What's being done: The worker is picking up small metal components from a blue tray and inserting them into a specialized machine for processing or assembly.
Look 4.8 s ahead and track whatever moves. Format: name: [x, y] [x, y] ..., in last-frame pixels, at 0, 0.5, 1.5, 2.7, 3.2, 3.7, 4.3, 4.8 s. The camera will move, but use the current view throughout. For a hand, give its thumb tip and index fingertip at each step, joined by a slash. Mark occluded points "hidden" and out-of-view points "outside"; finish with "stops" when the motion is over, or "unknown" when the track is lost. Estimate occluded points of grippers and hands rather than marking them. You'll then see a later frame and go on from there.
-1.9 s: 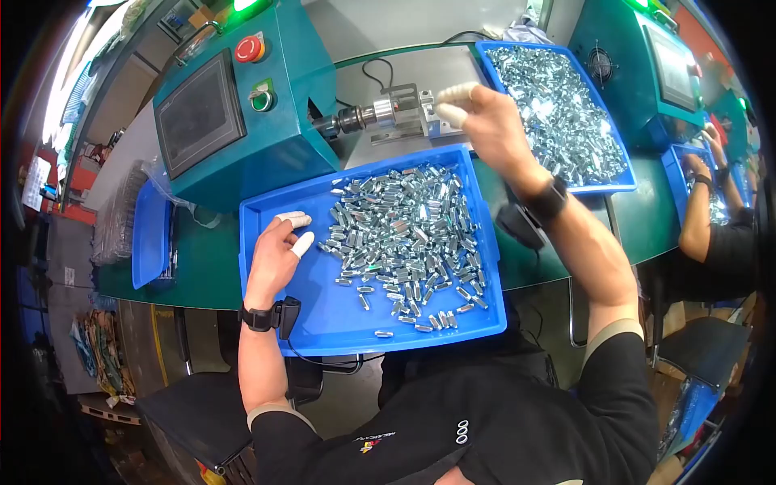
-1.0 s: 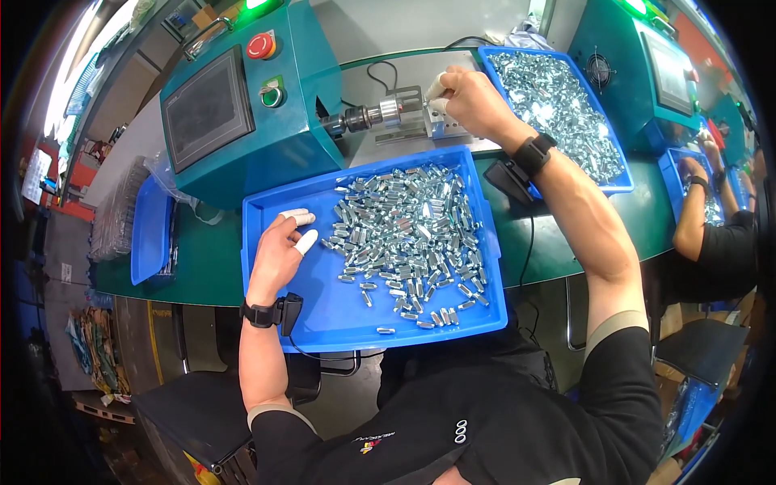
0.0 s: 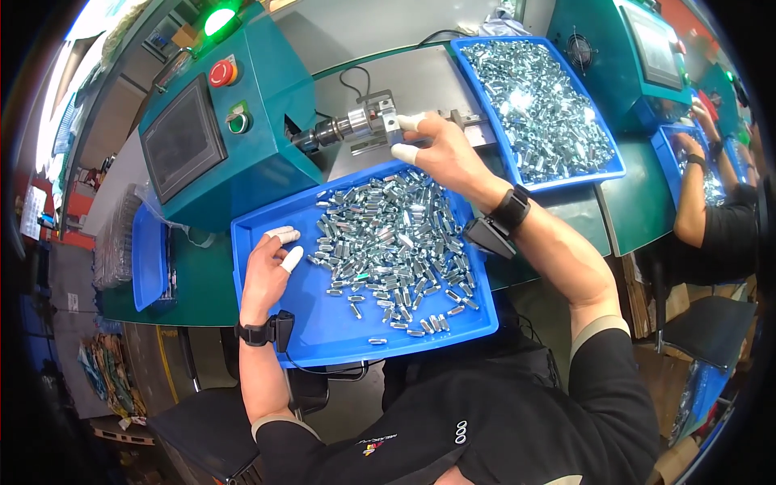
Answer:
sliding metal fixture block: [390, 124] [382, 126] [406, 122] stops
left hand: [301, 254]/[299, 236] [301, 255]/[298, 236] [312, 265]/[309, 242] [388, 121]/[387, 109] [395, 109]/[395, 102] [390, 109]/[396, 101] [388, 104]/[396, 104] [377, 145]/[385, 130]
right hand: [398, 150]/[400, 122] [391, 157]/[385, 127] [403, 107]/[416, 83] [464, 203]/[464, 185] [460, 211]/[460, 194] [461, 205]/[460, 193] [460, 200]/[456, 189] [429, 142]/[437, 104]

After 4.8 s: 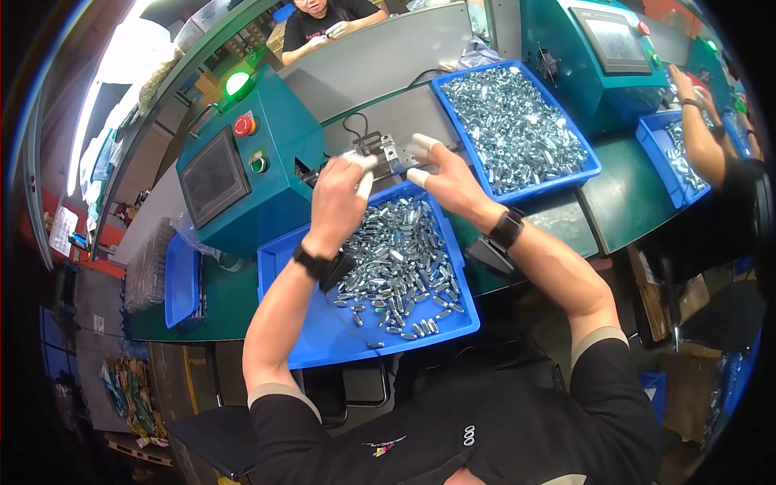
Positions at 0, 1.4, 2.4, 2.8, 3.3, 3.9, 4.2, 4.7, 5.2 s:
sliding metal fixture block: [392, 153] [375, 160] [372, 161] [372, 161] [374, 160] [372, 158] [370, 159] [371, 161] [393, 154]
left hand: [367, 178]/[372, 165] [283, 236]/[276, 212] [312, 264]/[312, 255] [312, 264]/[311, 254] [279, 205]/[266, 175] [286, 206]/[270, 179] [282, 211]/[267, 184] [278, 204]/[263, 177] [285, 197]/[270, 172]
right hand: [411, 171]/[417, 138] [392, 191]/[385, 154] [388, 191]/[382, 153] [388, 191]/[381, 154] [390, 192]/[384, 153] [388, 192]/[383, 154] [388, 194]/[381, 156] [388, 194]/[380, 156] [391, 150]/[403, 127]

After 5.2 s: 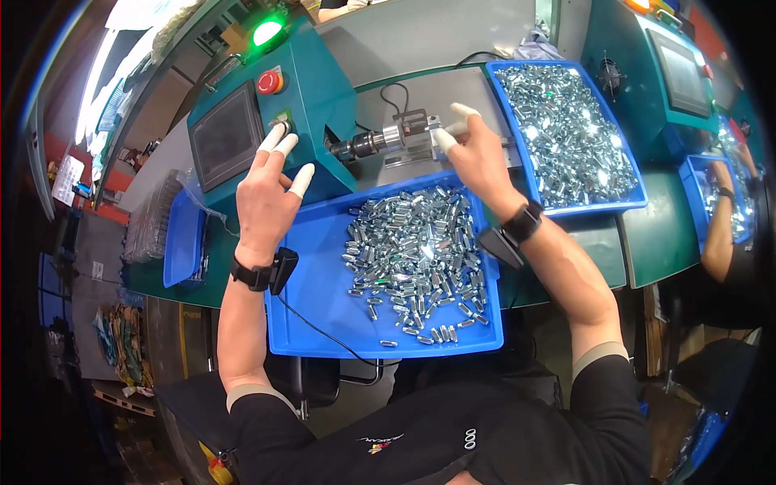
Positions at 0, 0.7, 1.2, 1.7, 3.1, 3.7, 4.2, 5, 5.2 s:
sliding metal fixture block: [436, 137] [446, 135] [446, 135] [444, 137] [418, 140] [412, 142] stops
left hand: [308, 169]/[295, 139] [318, 245]/[306, 220] [322, 248]/[315, 223] [320, 249]/[313, 224] [322, 249]/[320, 232] [322, 249]/[320, 234] [322, 248]/[321, 233] [307, 177]/[293, 139] [304, 177]/[289, 139]
right hand: [437, 133]/[452, 108] [445, 113]/[451, 110] [447, 122]/[449, 114] [454, 139]/[458, 115] [432, 177]/[430, 134] [427, 178]/[425, 137] stops

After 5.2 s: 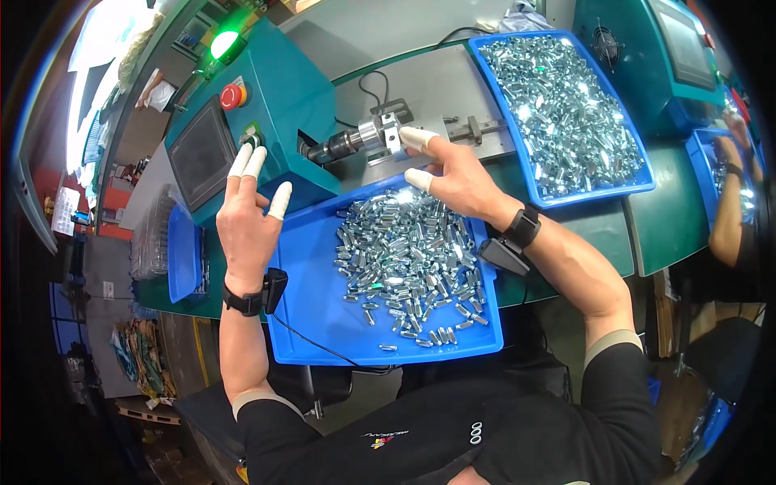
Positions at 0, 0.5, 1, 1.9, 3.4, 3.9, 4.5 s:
sliding metal fixture block: [393, 136] [392, 137] [393, 136] [391, 136] [415, 130] [416, 129] [411, 119]
left hand: [283, 188]/[262, 152] [284, 187]/[266, 152] [285, 184]/[266, 150] [280, 205]/[257, 174] [288, 182]/[266, 155] [290, 181]/[271, 156] [299, 200]/[280, 170]
right hand: [411, 177]/[404, 132] [411, 177]/[404, 132] [412, 177]/[405, 133] [409, 179]/[400, 135] [423, 160]/[430, 102] [427, 132]/[428, 95] [408, 116]/[409, 106]

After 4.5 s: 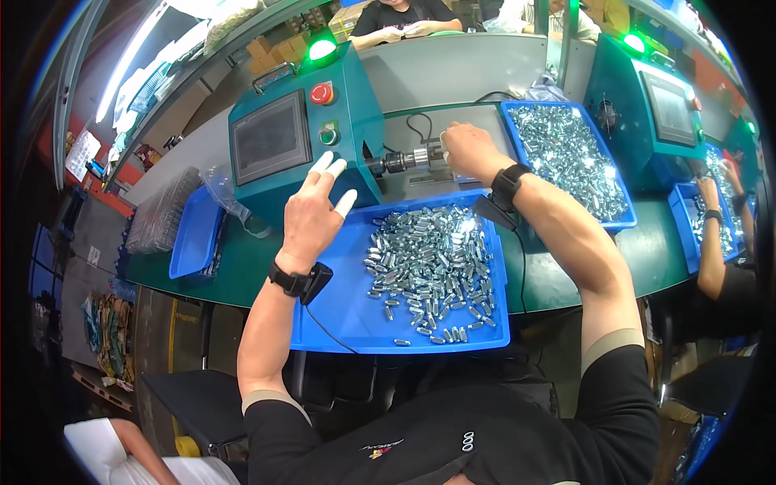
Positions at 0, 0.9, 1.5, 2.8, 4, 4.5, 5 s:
sliding metal fixture block: [449, 155] [463, 162] [463, 162] [451, 162] [436, 163] stops
left hand: [352, 194]/[342, 165] [354, 232]/[345, 199] [356, 241]/[348, 210] [332, 265]/[325, 239] [338, 266]/[332, 241] [338, 262]/[334, 234] [344, 183]/[339, 151]
right hand: [447, 152]/[449, 145] [463, 150]/[462, 145] [463, 148]/[463, 145] [459, 178]/[458, 163] [438, 180]/[440, 159] stops

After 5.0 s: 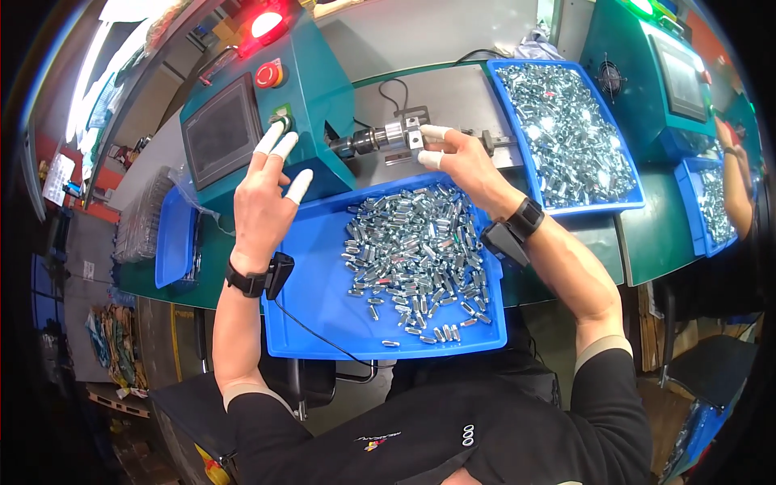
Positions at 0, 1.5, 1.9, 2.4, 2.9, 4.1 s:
left hand: [304, 174]/[294, 139] [292, 171]/[282, 138] [279, 188]/[266, 153] [293, 166]/[285, 133] [289, 201]/[276, 169] [293, 166]/[284, 133]

